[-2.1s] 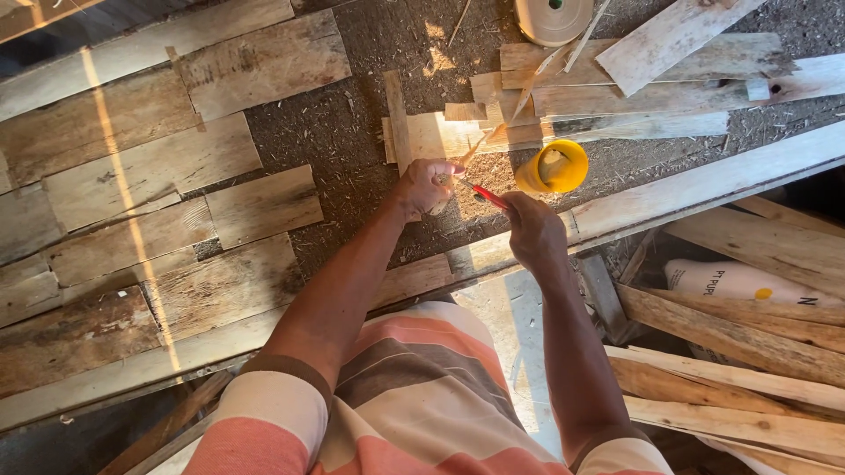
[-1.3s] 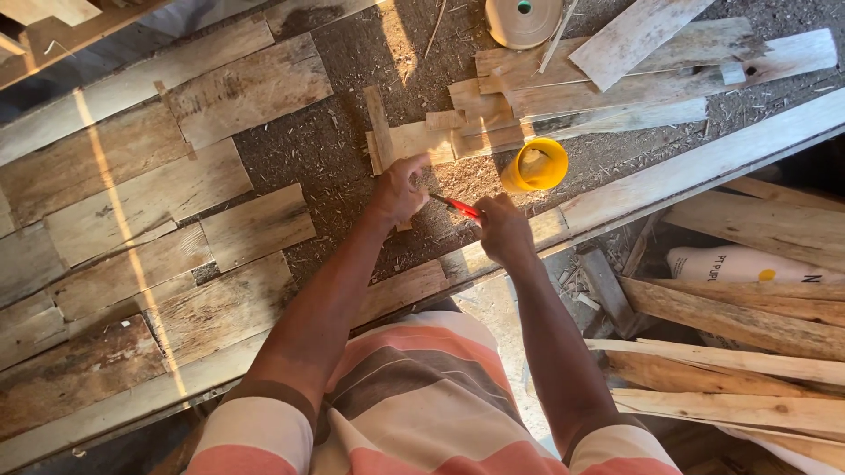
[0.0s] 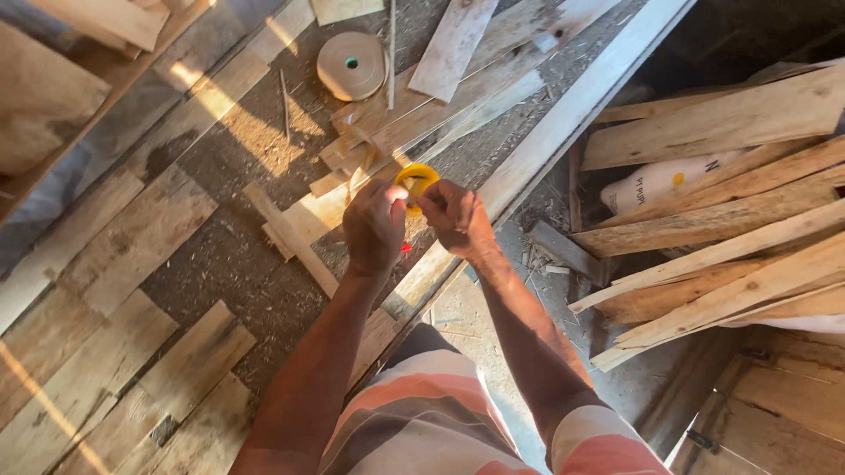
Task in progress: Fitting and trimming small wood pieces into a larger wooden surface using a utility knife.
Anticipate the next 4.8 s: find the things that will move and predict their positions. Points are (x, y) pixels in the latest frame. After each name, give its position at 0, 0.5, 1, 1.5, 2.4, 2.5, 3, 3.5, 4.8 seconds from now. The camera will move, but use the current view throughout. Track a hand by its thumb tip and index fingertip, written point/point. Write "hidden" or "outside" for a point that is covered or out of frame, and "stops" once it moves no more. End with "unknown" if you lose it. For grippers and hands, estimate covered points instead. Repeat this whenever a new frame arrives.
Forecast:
short strip of brown paper tape: (409, 195) (418, 186) (415, 182) (412, 179) (425, 179) (421, 178) (430, 175) (420, 179) (331, 270)
left hand: (404, 196)/(401, 192) (401, 189)/(397, 180) (398, 188)/(395, 184) (391, 177)/(379, 164) (388, 165)/(355, 180) (379, 164)/(369, 166) (416, 175)/(410, 171) (406, 178)/(397, 164) (323, 277)/(322, 274)
right hand: (421, 199)/(427, 205) (438, 186)/(442, 190) (435, 179)/(432, 181) (436, 180)/(438, 169) (442, 172)/(451, 165) (438, 176)/(449, 163) (445, 169)/(454, 154) (418, 174)/(452, 158) (387, 224)/(384, 219)

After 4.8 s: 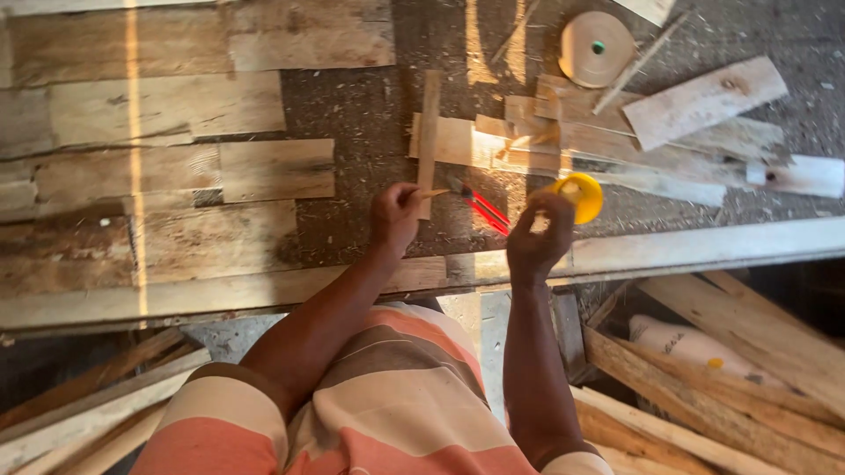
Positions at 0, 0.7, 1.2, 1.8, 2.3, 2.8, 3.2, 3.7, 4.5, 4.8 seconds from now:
red utility knife: (485, 208) (492, 185) (225, 207) (62, 194) (52, 175) (61, 172) (69, 171) (67, 172) (73, 162) (72, 175)
short strip of brown paper tape: (432, 194) (237, 275) (93, 272) (54, 232) (44, 209) (53, 206) (62, 204) (60, 205) stops
left hand: (422, 193)/(421, 190) (232, 290)/(231, 284) (91, 279)/(97, 275) (47, 239)/(37, 238) (37, 226)/(38, 230) (44, 229)/(37, 227) (58, 223)/(48, 226) (55, 226)/(47, 227) (58, 222)/(38, 209) (53, 231)/(19, 209)
right hand: (531, 201)/(536, 196) (484, 198)/(496, 184) (199, 223)/(204, 210) (43, 219)/(40, 207) (37, 189)/(40, 183) (45, 183)/(48, 174) (59, 179)/(56, 171) (58, 180)/(53, 174) (60, 179)/(64, 169) (62, 186)/(56, 177)

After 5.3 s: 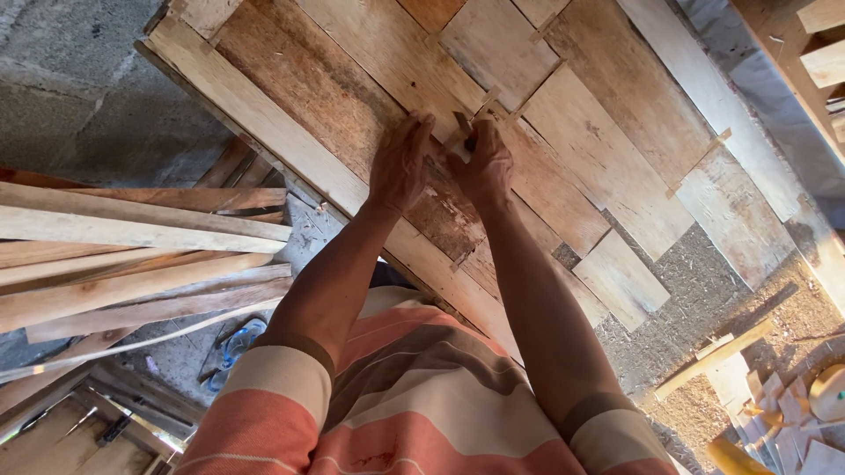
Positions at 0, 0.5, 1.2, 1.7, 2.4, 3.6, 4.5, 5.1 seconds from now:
red utility knife: (469, 139) (479, 123) (469, 145) (494, 231) (560, 378) (591, 417) (597, 425) (669, 429)
left hand: (422, 154)/(430, 115) (436, 144)/(424, 110) (416, 149)/(426, 111) (419, 144)/(429, 116) (503, 143)/(494, 92) (555, 313)/(553, 262) (551, 304)/(551, 253) (556, 307)/(551, 252)
right hand: (447, 152)/(468, 134) (455, 126)/(482, 118) (450, 143)/(471, 144) (487, 218)/(498, 224) (554, 362)/(561, 373) (580, 406)/(590, 413) (587, 417)/(595, 421) (658, 417)/(658, 426)

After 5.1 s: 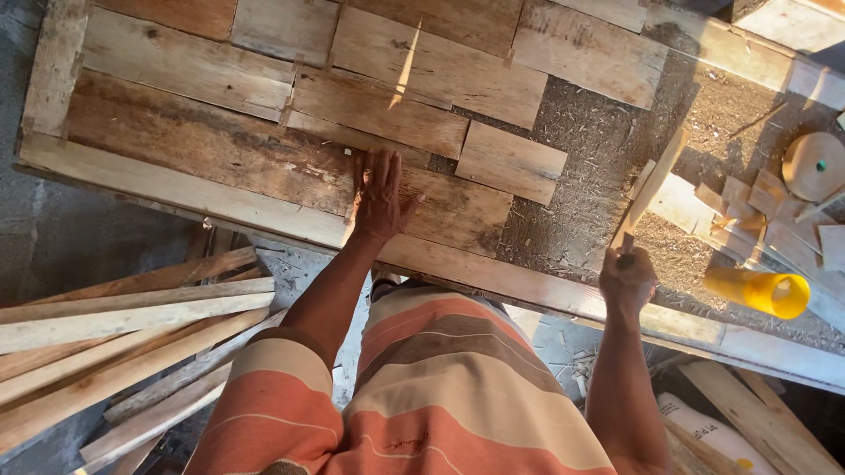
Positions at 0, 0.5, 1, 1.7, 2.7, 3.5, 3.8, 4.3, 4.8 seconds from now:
red utility knife: (626, 257) (640, 250) (564, 229) (466, 153) (427, 129) (430, 127) (444, 124) (415, 136) (397, 137)
left hand: (424, 194)/(393, 150) (419, 175)/(395, 137) (418, 176)/(390, 136) (413, 173)/(385, 134) (414, 174)/(387, 133) (415, 171)/(383, 128) (414, 172)/(381, 133) stops
right hand: (610, 252)/(616, 260) (623, 246)/(637, 248) (554, 205)/(562, 207) (455, 161)/(465, 146) (418, 136)/(429, 87) (418, 134)/(435, 92) (438, 131)/(445, 110) (425, 141)/(411, 118) (417, 138)/(398, 131)

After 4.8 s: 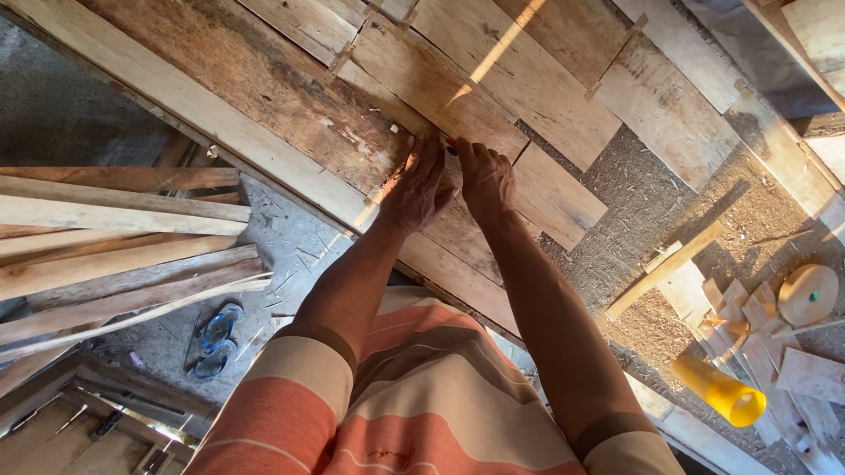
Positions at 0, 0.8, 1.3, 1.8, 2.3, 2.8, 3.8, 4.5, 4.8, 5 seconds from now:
red utility knife: (453, 146) (456, 143) (460, 144) (459, 139) (459, 135) (460, 137) (466, 143) (478, 153) (487, 157) (487, 159)
right hand: (473, 156)/(457, 141) (476, 158)/(461, 144) (471, 153)/(466, 144) (479, 154)/(466, 135) (489, 142)/(470, 134) (495, 146)/(475, 137) (498, 152)/(487, 142) (502, 155)/(491, 149) (509, 159)/(495, 148) (518, 168)/(503, 158)

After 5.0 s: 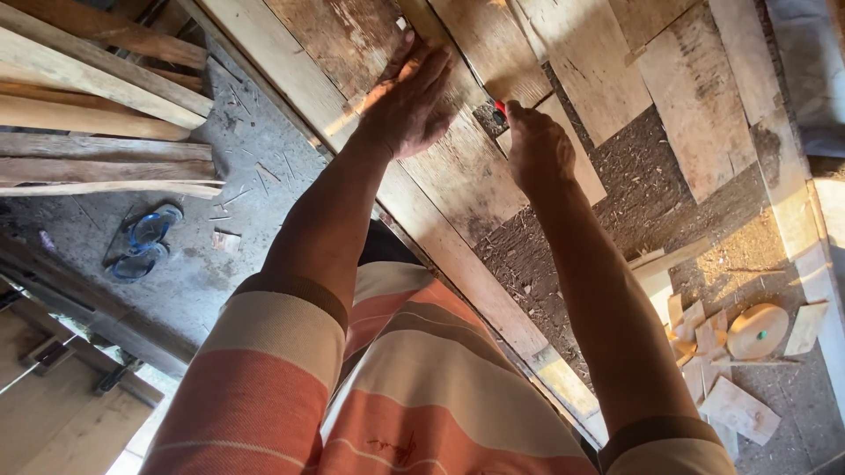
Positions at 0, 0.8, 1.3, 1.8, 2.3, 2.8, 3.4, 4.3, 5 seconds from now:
red utility knife: (499, 108) (532, 127) (499, 117) (497, 116) (518, 80) (508, 81) (511, 69) (512, 72) (522, 148)
left hand: (457, 123)/(457, 59) (457, 127)/(456, 65) (457, 127)/(459, 63) (457, 135)/(472, 62) (460, 138)/(472, 59) (460, 138)/(472, 59) (460, 135)/(471, 60) (463, 136)/(475, 64) (473, 135)/(479, 67)
right hand: (530, 128)/(516, 113) (527, 138)/(535, 129) (497, 130)/(506, 103) (496, 128)/(505, 102) (516, 90)/(532, 53) (509, 91)/(528, 49) (511, 90)/(538, 23) (512, 90)/(543, 34) (518, 149)/(547, 125)

